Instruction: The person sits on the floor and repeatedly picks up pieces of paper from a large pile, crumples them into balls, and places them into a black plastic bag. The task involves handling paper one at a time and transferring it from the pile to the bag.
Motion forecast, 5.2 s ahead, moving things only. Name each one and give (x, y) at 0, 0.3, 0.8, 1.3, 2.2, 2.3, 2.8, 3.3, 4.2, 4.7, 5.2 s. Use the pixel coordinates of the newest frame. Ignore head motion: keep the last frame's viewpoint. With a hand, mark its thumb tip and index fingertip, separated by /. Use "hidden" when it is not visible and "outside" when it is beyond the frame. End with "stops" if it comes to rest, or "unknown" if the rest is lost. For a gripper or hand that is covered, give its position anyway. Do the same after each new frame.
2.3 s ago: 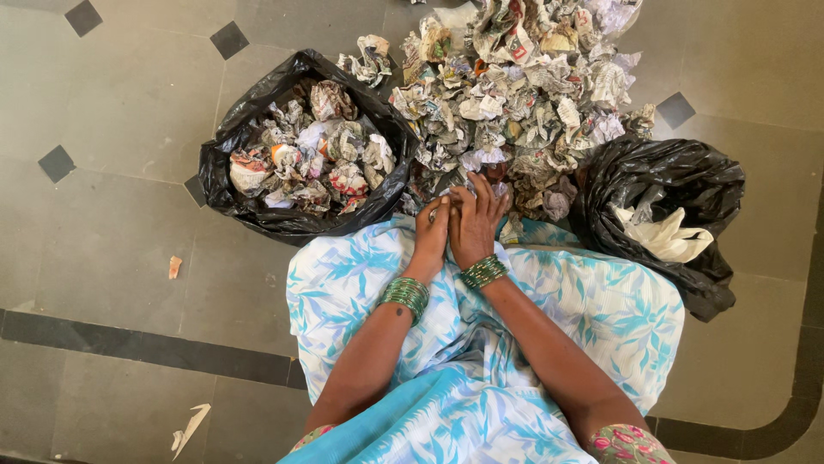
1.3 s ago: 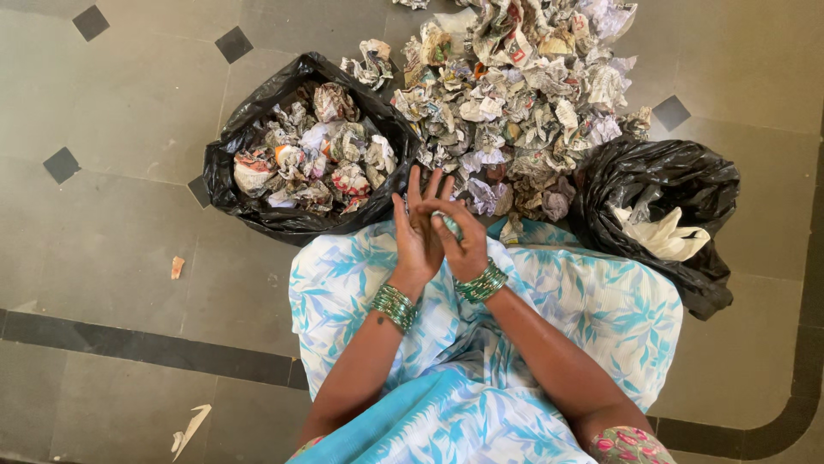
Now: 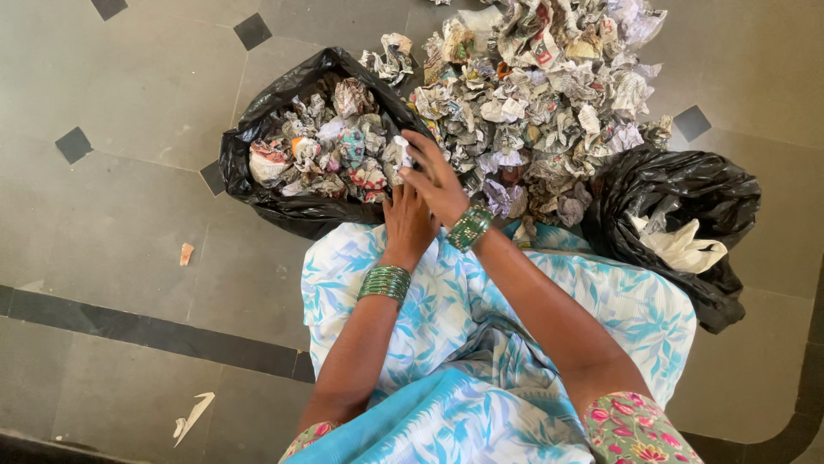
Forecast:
white handwritten paper sheet: (573, 206) (573, 206) (564, 205) (504, 206) (498, 217) (501, 214) (499, 207) (502, 212) (500, 228) (497, 212) (508, 216)
left hand: (438, 212)/(421, 177) (438, 200)/(425, 171) (483, 220)/(492, 208) (505, 227)/(492, 194) (484, 206)/(485, 202) (487, 198)/(484, 190) (474, 199)/(476, 175) (489, 206)/(489, 187) (497, 210)/(488, 197) (470, 188)/(468, 162) (488, 198)/(492, 181)
right hand: (400, 173)/(406, 131) (527, 204)/(528, 175) (547, 235)/(548, 202) (507, 224)/(524, 193) (508, 223)/(508, 206) (510, 219)/(514, 208) (524, 208)/(526, 213) (509, 221)/(517, 200) (505, 216)/(507, 204) (539, 195)/(531, 185) (530, 188)/(533, 172)

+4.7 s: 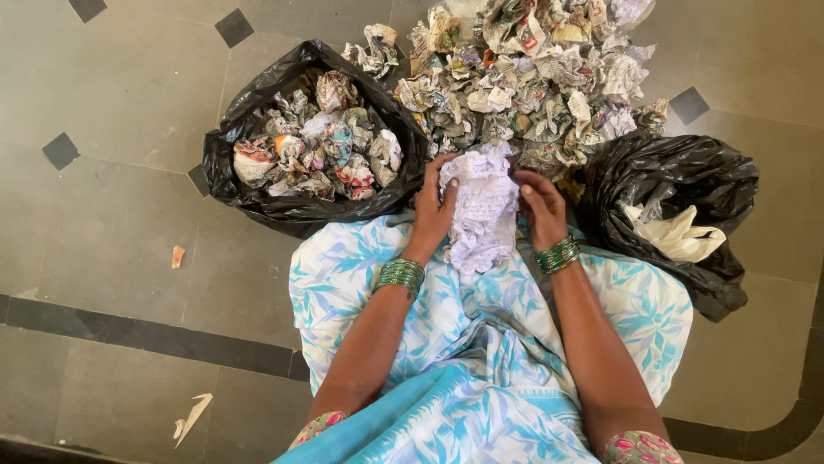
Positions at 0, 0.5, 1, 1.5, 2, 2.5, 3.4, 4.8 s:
white handwritten paper sheet: (482, 206) (491, 210) (491, 202) (484, 195) (469, 195) (516, 200) (473, 200) (508, 167)
left hand: (455, 184)/(452, 158) (473, 193)/(475, 176) (460, 189)/(459, 165) (432, 161)/(440, 157) (442, 159)/(443, 145) (487, 213)/(482, 191) (425, 152)/(427, 148) (452, 175)/(447, 167)
right hand: (526, 188)/(518, 178) (516, 181)/(519, 165) (516, 187)/(530, 152) (517, 191)/(537, 147) (540, 174)/(558, 141) (561, 147)/(564, 163) (603, 141)/(589, 142) (593, 149)/(572, 153)

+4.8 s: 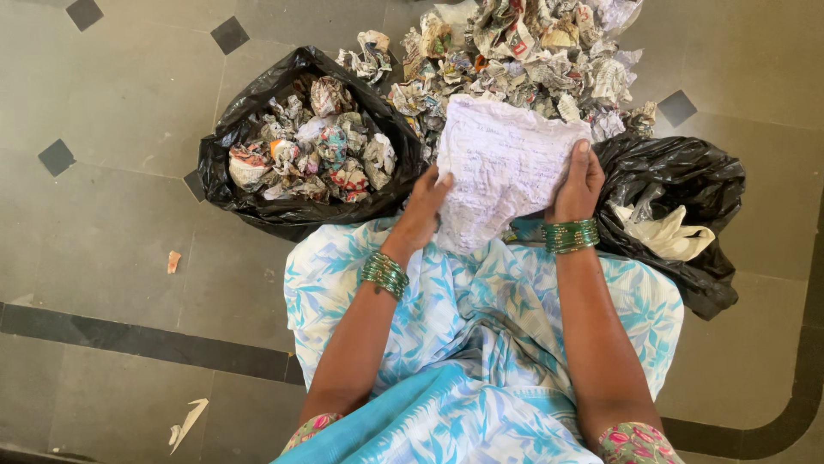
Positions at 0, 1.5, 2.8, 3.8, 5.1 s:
white handwritten paper sheet: (502, 165) (481, 194) (492, 187) (472, 193) (485, 195)
left hand: (447, 173)/(442, 166) (444, 173)/(451, 168) (482, 207)/(472, 178) (463, 200)/(471, 190) (481, 202)/(480, 180)
right hand: (586, 146)/(566, 151) (545, 184)/(560, 141) (497, 201)/(525, 173) (486, 220)/(473, 200) (494, 202)/(497, 206)

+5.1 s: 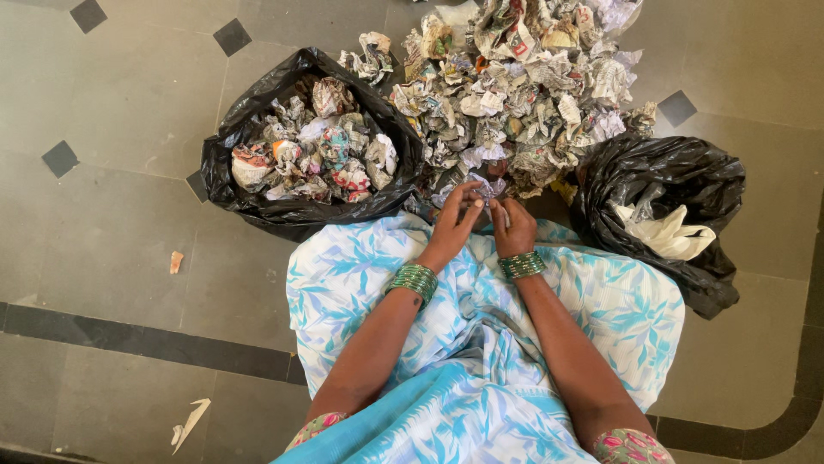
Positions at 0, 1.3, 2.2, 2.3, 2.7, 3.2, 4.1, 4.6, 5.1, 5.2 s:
white handwritten paper sheet: (485, 196) (456, 205) (460, 200) (462, 198) (489, 179) (431, 171) (333, 114) stops
left hand: (481, 203)/(480, 181) (446, 185)/(459, 192) (427, 185)/(463, 169) (429, 184)/(453, 157) (424, 190)/(420, 168) (443, 209)/(428, 181) (446, 203)/(435, 169) (444, 194)/(445, 182) (467, 220)/(470, 205) (468, 219)/(469, 208)
right hand: (494, 203)/(497, 207) (451, 235)/(466, 188) (451, 211)/(458, 179) (455, 201)/(458, 175) (480, 175)/(471, 177) (428, 141)/(421, 166) (348, 171)/(333, 143) (530, 201)/(522, 193) (506, 207)/(501, 186) (490, 217)/(485, 187)

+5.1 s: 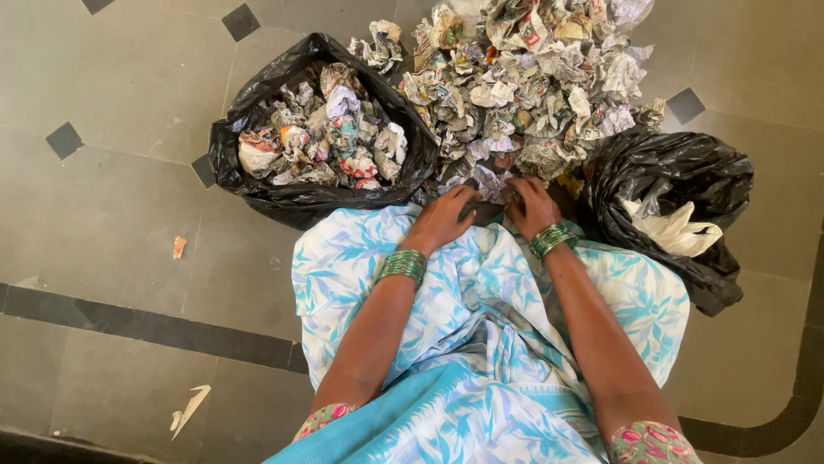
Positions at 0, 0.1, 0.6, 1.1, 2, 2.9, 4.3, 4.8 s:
white handwritten paper sheet: (491, 183) (488, 183) (493, 193) (484, 194) (480, 196) (515, 186) (498, 200) (504, 208)
left hand: (472, 214)/(476, 199) (474, 214)/(475, 202) (479, 206)/(475, 194) (468, 199)/(471, 182) (469, 185)/(453, 164) (462, 176)/(462, 161) (472, 184)/(468, 176) (502, 209)/(502, 173)
right hand: (512, 202)/(508, 182) (495, 213)/(491, 182) (502, 192)/(501, 170) (503, 196)/(502, 186) (508, 192)/(505, 201) (534, 184)/(537, 173) (568, 178)/(574, 159) (522, 188)/(523, 186)

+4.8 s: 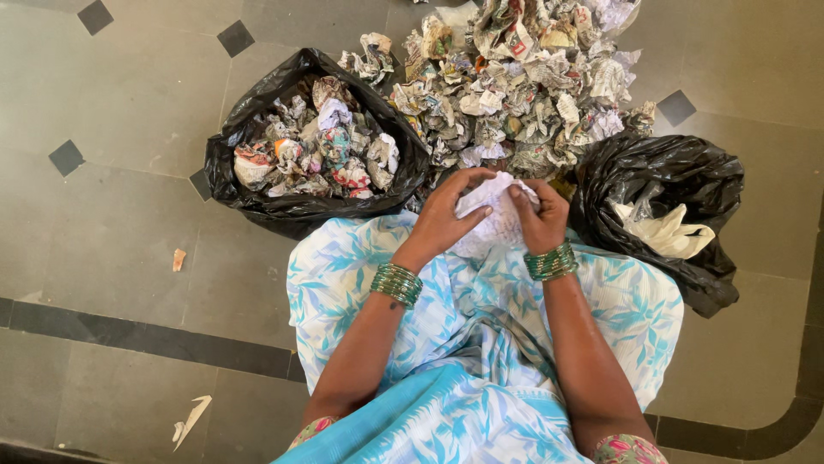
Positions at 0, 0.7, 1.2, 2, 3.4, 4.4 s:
white handwritten paper sheet: (494, 210) (497, 200) (484, 206) (501, 193) (464, 135) (447, 177)
left hand: (492, 211)/(491, 175) (452, 179)/(445, 171) (481, 185)/(480, 169) (449, 178)/(451, 176) (439, 162)/(434, 142) (436, 182)/(437, 154)
right hand: (514, 190)/(515, 188) (560, 175)/(556, 175) (502, 205)/(523, 166) (520, 189)/(538, 166) (485, 130)/(495, 111) (444, 208)/(437, 183)

